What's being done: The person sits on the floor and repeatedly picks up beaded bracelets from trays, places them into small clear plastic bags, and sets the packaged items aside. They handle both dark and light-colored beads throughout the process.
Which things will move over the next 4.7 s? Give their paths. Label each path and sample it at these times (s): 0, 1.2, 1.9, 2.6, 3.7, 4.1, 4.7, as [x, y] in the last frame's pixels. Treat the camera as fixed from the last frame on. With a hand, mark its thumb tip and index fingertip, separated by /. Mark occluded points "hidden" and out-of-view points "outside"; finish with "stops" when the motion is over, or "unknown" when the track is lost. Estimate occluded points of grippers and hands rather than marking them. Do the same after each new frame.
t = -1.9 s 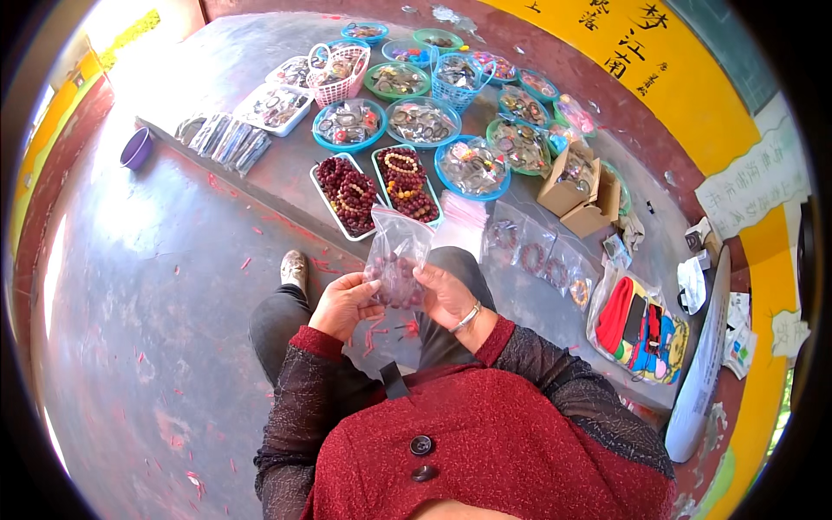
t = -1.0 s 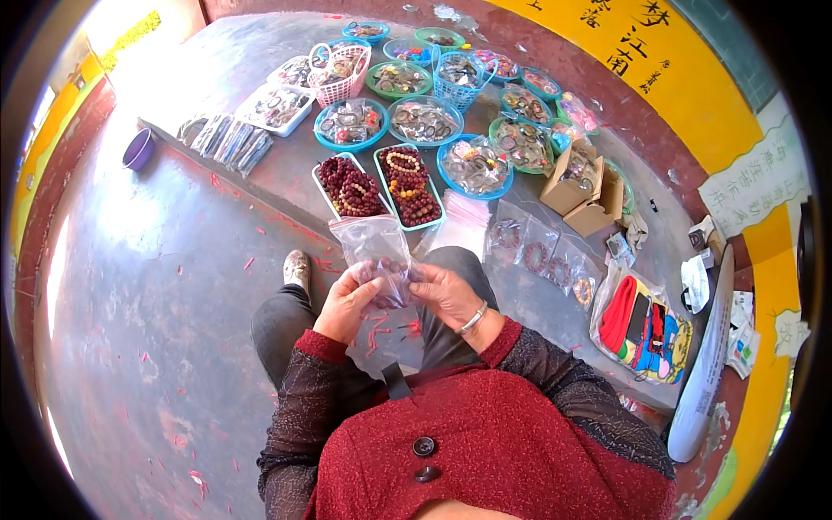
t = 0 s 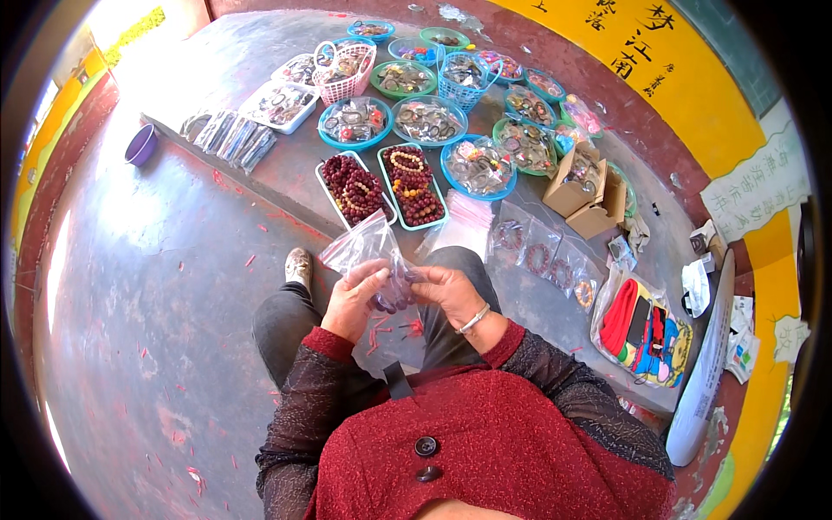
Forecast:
clear zip bag containing a dark red bead bracelet: [374, 264] [404, 254] [593, 271] [594, 286] [587, 280] stops
left hand: [380, 272]/[386, 261] [330, 250]/[349, 230] [336, 261]/[356, 257] [363, 263]/[377, 266] [374, 274]/[383, 277] [376, 263]/[385, 279] [336, 225]/[344, 236]
right hand: [413, 284]/[405, 272] [445, 258]/[428, 251] [603, 285]/[597, 285] [598, 302]/[594, 297] [576, 297]/[580, 293] [558, 270]/[558, 266] [463, 260]/[476, 265]

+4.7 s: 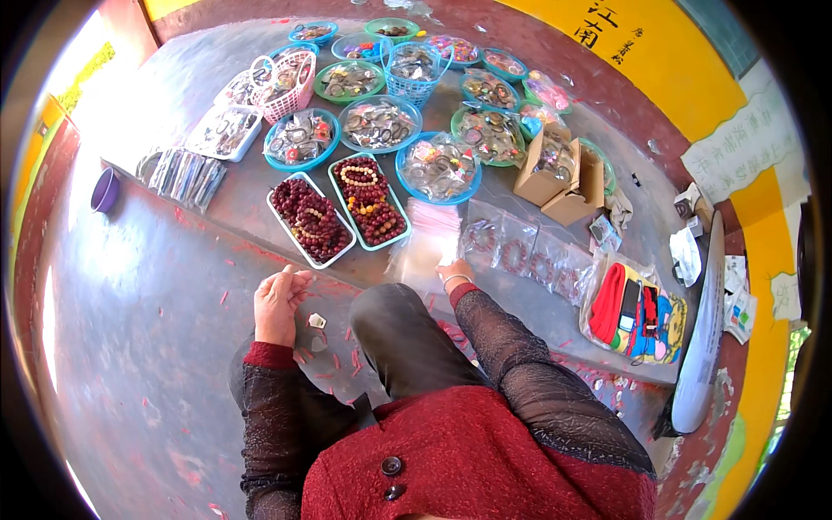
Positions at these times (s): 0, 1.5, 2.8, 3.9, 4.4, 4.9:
clear plastic zip bag: [422, 257] [396, 253] [342, 294] [347, 288] [340, 294] [333, 294]
left hand: [287, 268]/[298, 278] [316, 261]/[329, 264] [305, 270]/[300, 266] [340, 281]/[344, 291] [330, 282]/[328, 285] [319, 284]/[318, 266]
right hand: [437, 266]/[452, 268] [411, 241]/[405, 238] [378, 282]/[376, 279] [350, 295]/[353, 299] [347, 294]/[353, 291] [346, 297]/[345, 294]

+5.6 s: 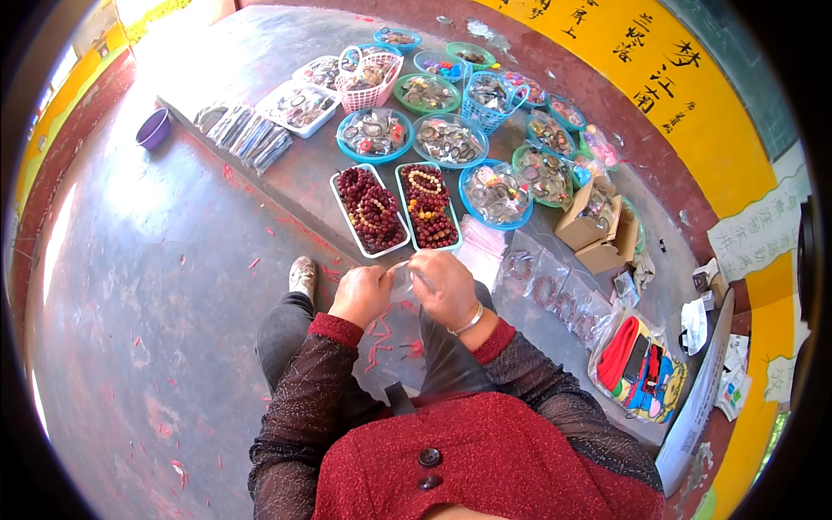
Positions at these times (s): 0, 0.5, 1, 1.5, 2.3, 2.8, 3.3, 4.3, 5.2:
clear plastic zip bag: [400, 283] [392, 285] [385, 263] [406, 235] [392, 248] [394, 257] [396, 251] [410, 265] [382, 302]
left hand: [390, 274]/[381, 284] [375, 267]/[370, 272] [381, 262]/[373, 237] [319, 228]/[342, 227] [344, 241]/[347, 236] [351, 243]/[354, 240] [341, 239]/[347, 236] [333, 233]/[349, 235] [382, 282]/[383, 268]
right hand: [418, 272]/[414, 260] [406, 313]/[410, 308] [416, 294]/[416, 291] [458, 257]/[448, 260] [428, 275]/[423, 274] [440, 270]/[426, 264] [449, 259]/[428, 236] [442, 248]/[414, 246] [389, 297]/[387, 296]

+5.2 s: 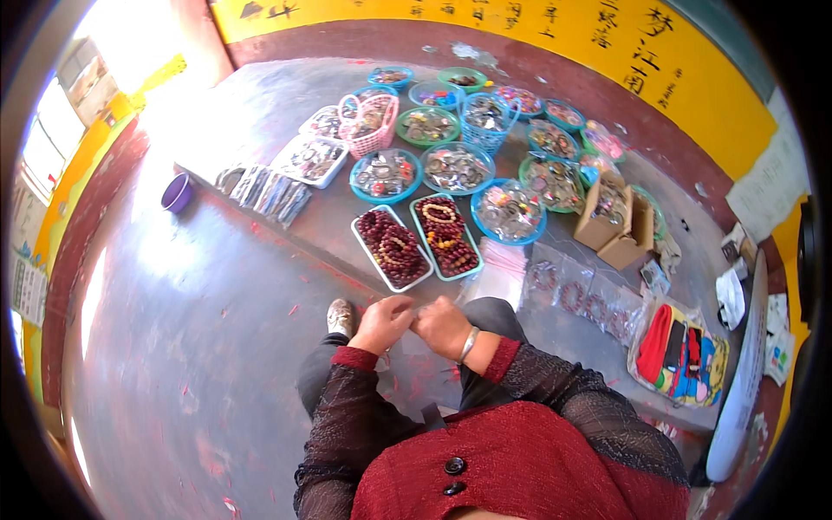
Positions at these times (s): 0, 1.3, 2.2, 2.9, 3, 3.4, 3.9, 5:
clear plastic zip bag: [412, 331] [417, 296] [421, 296] [450, 307] [451, 308] [447, 314] [445, 306] [430, 307]
dark red bead bracelet: hidden hidden [455, 259] [451, 274] [453, 275] [428, 278] [445, 266] [439, 303]
left hand: [409, 313]/[409, 301] [403, 295]/[399, 297] [401, 290]/[396, 297] [433, 301]/[438, 293] [434, 302]/[439, 297] [431, 302]/[434, 297] [422, 295]/[425, 293] [416, 291]/[417, 289]
right hand: [418, 326]/[416, 326] [418, 321]/[417, 316] [465, 256]/[466, 249] [475, 256]/[465, 250] [471, 258]/[462, 252] [444, 298]/[429, 280] [453, 282]/[446, 265] [456, 306]/[448, 299]

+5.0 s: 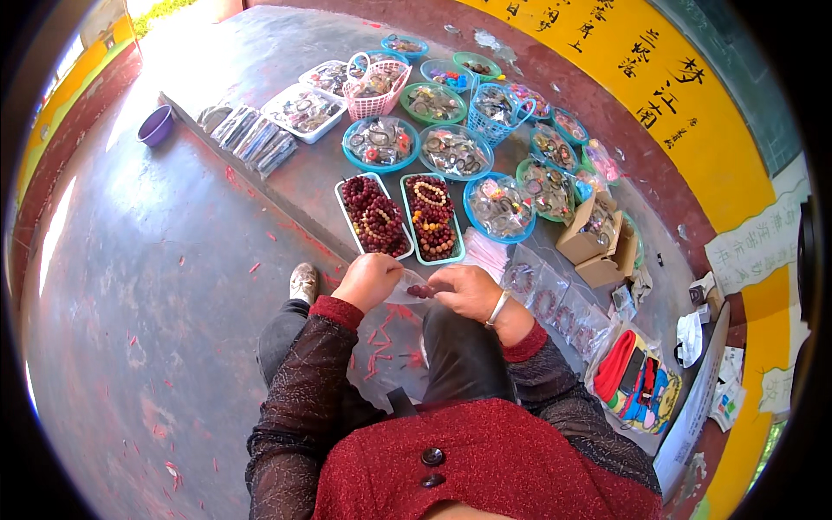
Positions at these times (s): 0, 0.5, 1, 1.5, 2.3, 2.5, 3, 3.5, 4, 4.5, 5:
clear plastic zip bag: [411, 291] [414, 293] [410, 283] [416, 285] [430, 256] [428, 256] [432, 257] [441, 250] [433, 253] [428, 249] [399, 213]
dark red bead bracelet: [422, 290] [416, 297] [411, 279] [410, 288] [433, 279] [439, 273] [435, 273] [432, 274] [434, 270] [426, 284] [418, 254]
left hand: [399, 272]/[399, 270] [407, 274]/[405, 270] [405, 265]/[407, 263] [405, 268]/[407, 268] [375, 227]/[403, 239] [407, 268]/[412, 260] [414, 268]/[415, 259] [406, 261]/[416, 258] [395, 254]/[421, 246] [408, 261]/[428, 261] [383, 232]/[404, 222]
right hand: [440, 296]/[432, 286] [416, 275]/[418, 274] [433, 269]/[425, 267] [452, 274]/[443, 259] [442, 257]/[433, 248] [451, 250]/[442, 244] [465, 238]/[454, 237] [489, 224]/[465, 222] [467, 217]/[439, 227] [490, 215]/[459, 212] [443, 253]/[435, 244]

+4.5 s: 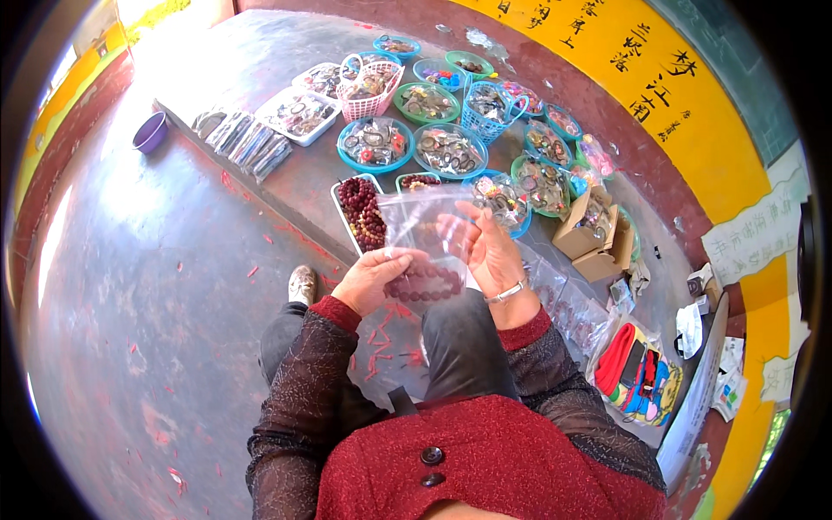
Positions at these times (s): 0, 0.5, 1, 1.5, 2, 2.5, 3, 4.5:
clear plastic zip bag: [425, 247] [396, 212] [425, 246] [538, 274] [589, 329] [585, 328] [585, 328] hidden
dark red bead bracelet: [424, 282] [415, 252] [446, 277] [538, 295] [585, 339] [582, 336] [582, 336] hidden
left hand: [406, 260]/[425, 259] [380, 231]/[400, 221] [367, 229]/[381, 225] [358, 235]/[377, 233] [360, 239]/[373, 240] [376, 242]/[386, 247] [383, 246]/[391, 249] [347, 234]/[355, 246]
right hand: [486, 212]/[455, 210] [440, 251]/[433, 242] [465, 273]/[456, 270] [559, 301]/[554, 296] [598, 337]/[594, 336] [572, 324]/[566, 323] [566, 325]/[556, 328] [492, 297]/[494, 301]

